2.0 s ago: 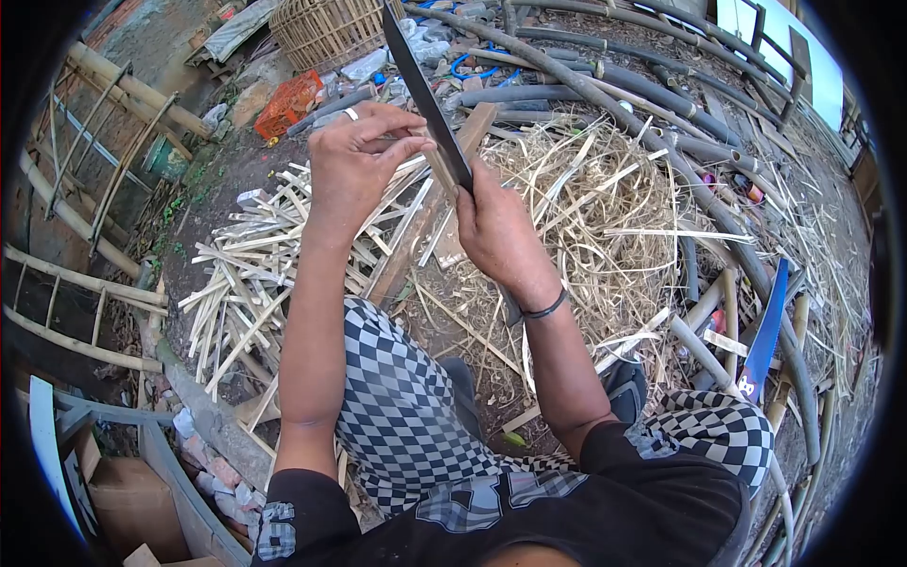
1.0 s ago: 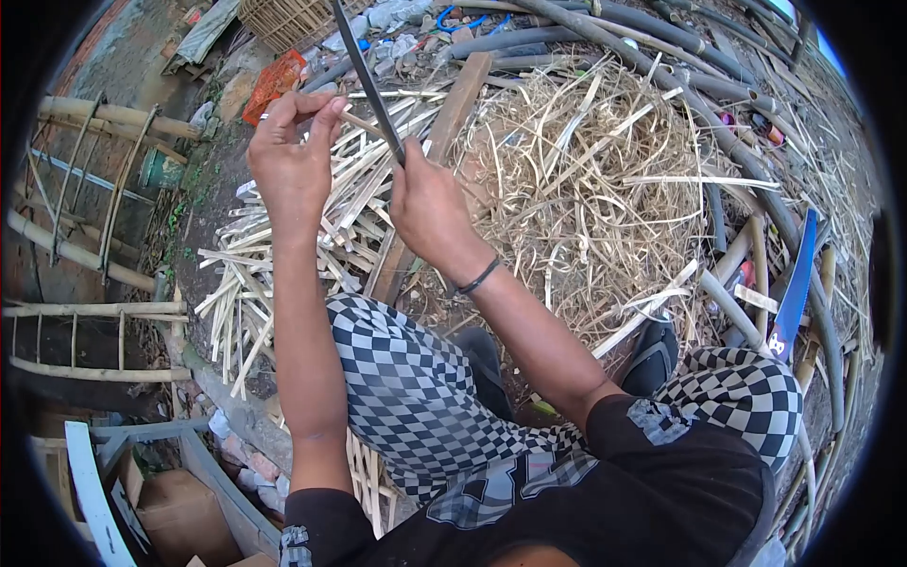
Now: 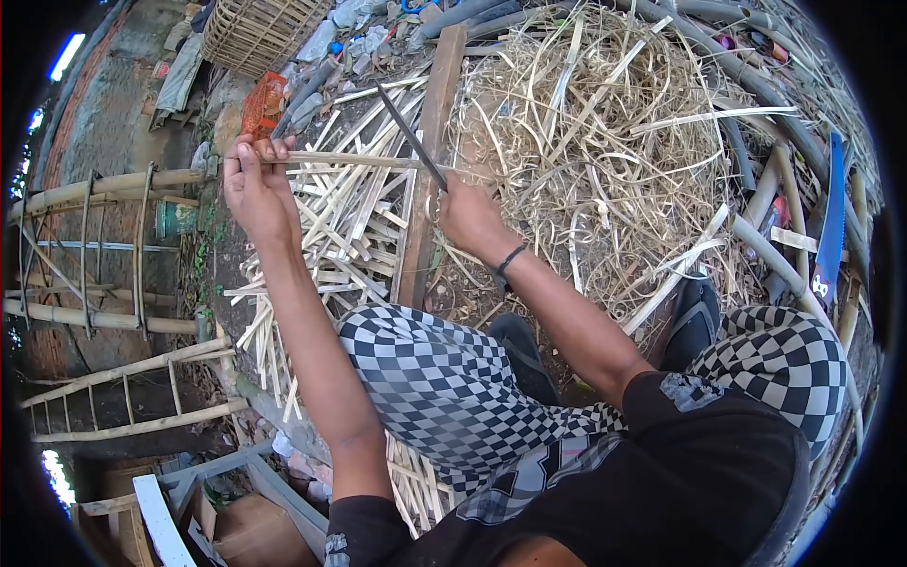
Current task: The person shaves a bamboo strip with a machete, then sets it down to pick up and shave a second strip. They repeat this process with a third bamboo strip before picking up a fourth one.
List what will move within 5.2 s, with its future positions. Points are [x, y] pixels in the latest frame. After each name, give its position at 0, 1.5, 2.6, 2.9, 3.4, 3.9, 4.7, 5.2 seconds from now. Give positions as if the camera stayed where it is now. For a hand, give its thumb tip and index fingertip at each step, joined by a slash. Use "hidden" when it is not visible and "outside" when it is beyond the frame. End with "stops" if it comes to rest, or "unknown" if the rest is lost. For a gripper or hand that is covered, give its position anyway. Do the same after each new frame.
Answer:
machete with dark blade: [425, 159] [427, 194] [445, 186] [476, 185] [444, 185] [422, 198] [477, 198] [497, 201]
bamboo strip: [354, 160] [378, 186] [372, 187] [368, 186] [373, 188] [367, 187] [368, 182] [361, 175]
left hand: [240, 141]/[257, 136] [213, 191]/[242, 182] [224, 199]/[241, 193] [225, 201]/[238, 187] [228, 201]/[241, 201] [225, 200]/[238, 189] [227, 189]/[237, 187] [223, 159]/[243, 142]
right hand: [450, 197]/[452, 183] [451, 219]/[447, 207] [456, 206]/[456, 192] [472, 206]/[471, 189] [453, 206]/[454, 188] [452, 232]/[450, 212] [492, 235]/[496, 216] [510, 233]/[514, 220]

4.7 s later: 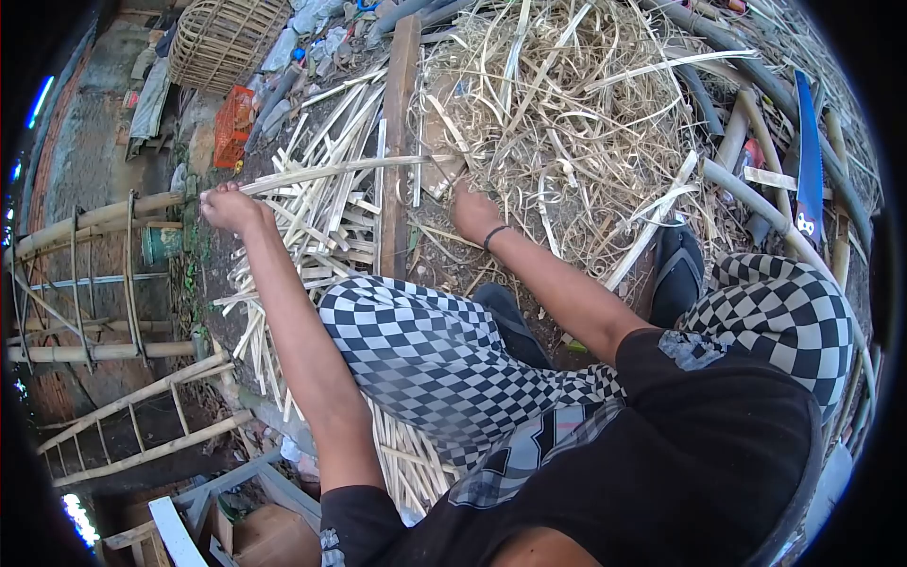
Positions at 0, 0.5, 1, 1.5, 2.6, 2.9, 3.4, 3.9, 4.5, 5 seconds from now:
machete with dark blade: [445, 173] [465, 175] [469, 182] [471, 181] [491, 185] [474, 184] [440, 172] [420, 174] [450, 180] [380, 168]
bamboo strip: [337, 167] [328, 158] [319, 164] [314, 172] [324, 178] [320, 180] [326, 177] [327, 175] [317, 171] [337, 173]
left hand: [206, 189]/[215, 186] [200, 159]/[217, 141] [202, 152]/[226, 167] [213, 140]/[234, 154] [213, 144]/[237, 162] [214, 152]/[237, 176] [221, 147]/[239, 173] [216, 153]/[235, 175] [207, 158]/[233, 164] [219, 179]/[234, 184]
right hand: [463, 207]/[465, 188] [481, 203]/[484, 191] [480, 203]/[487, 211] [487, 201]/[498, 201] [511, 212]/[522, 213] [487, 205]/[501, 209] [448, 196]/[459, 195] [436, 204]/[445, 198] [462, 211]/[475, 212] [403, 196]/[408, 194]

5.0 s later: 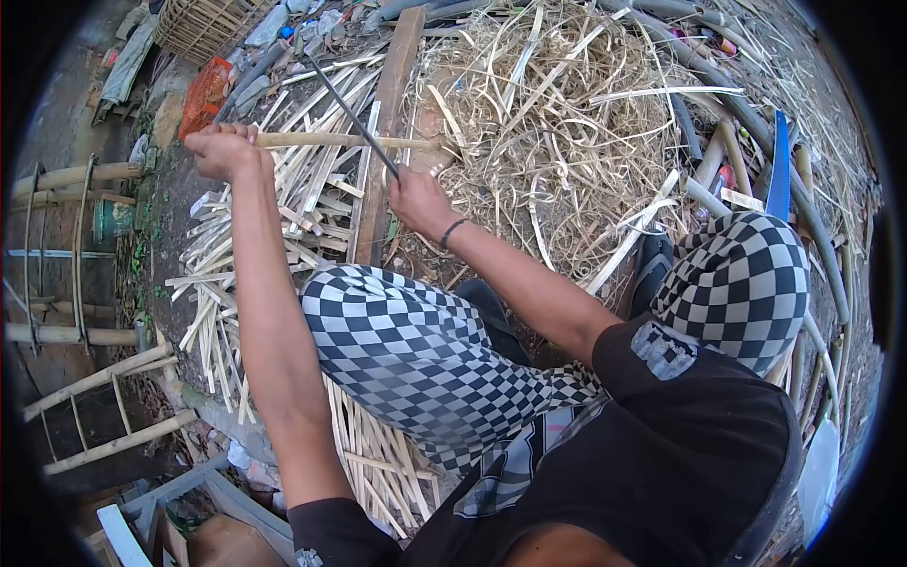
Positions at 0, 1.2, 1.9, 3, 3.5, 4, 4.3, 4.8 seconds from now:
machete with dark blade: [373, 145] [448, 148] [458, 174] [442, 163] [389, 145] [432, 164] [399, 162] [409, 151]
bamboo strip: [333, 139] [334, 144] [317, 121] [330, 118] [323, 129] [319, 137] [322, 133] [315, 140]
left hand: [197, 126]/[213, 134] [196, 144]/[214, 145] [174, 121]/[211, 100] [180, 103]/[218, 97] [177, 126]/[214, 118] [180, 145]/[212, 137] [179, 139]/[211, 130] [177, 153]/[207, 143]
right hand: [394, 177]/[398, 177] [449, 173]/[451, 165] [463, 194]/[469, 198] [447, 192]/[452, 190] [402, 181]/[406, 180] [436, 185]/[438, 182] [411, 186]/[417, 186] [415, 182]/[416, 180]

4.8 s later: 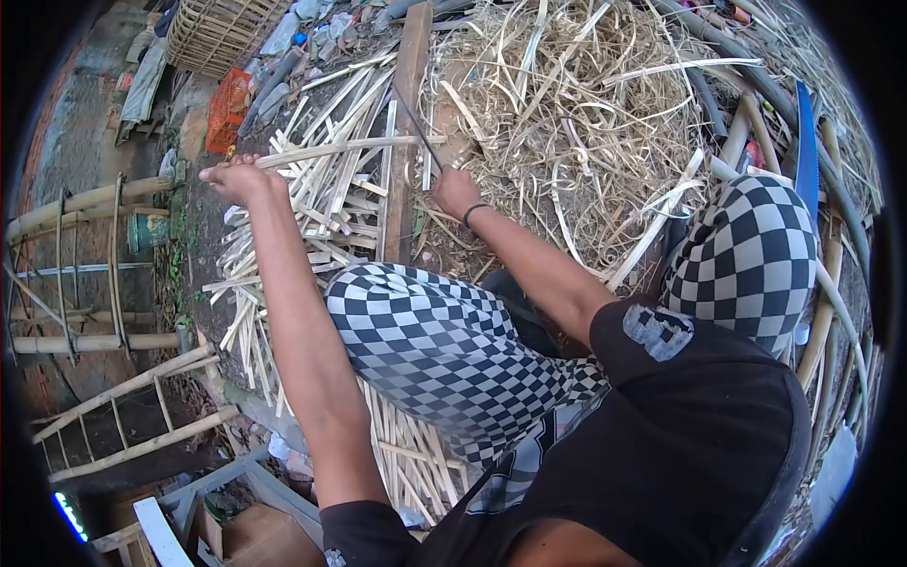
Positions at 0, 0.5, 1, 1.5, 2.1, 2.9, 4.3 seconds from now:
machete with dark blade: [428, 147] [441, 149] [456, 156] [436, 152] [420, 155] [436, 172] [452, 137]
bamboo strip: [332, 147] [332, 145] [331, 144] [331, 147] [343, 150] [345, 161] [292, 101]
left hand: [199, 174]/[227, 161] [198, 166]/[226, 156] [196, 165]/[226, 155] [208, 163]/[232, 163] [212, 180]/[231, 173] [216, 185]/[235, 187] [171, 285]/[192, 293]
right hand: [436, 177]/[438, 175] [449, 175]/[452, 173] [465, 187]/[472, 188] [441, 176]/[445, 175] [435, 175]/[439, 173] [440, 194]/[443, 191] outside

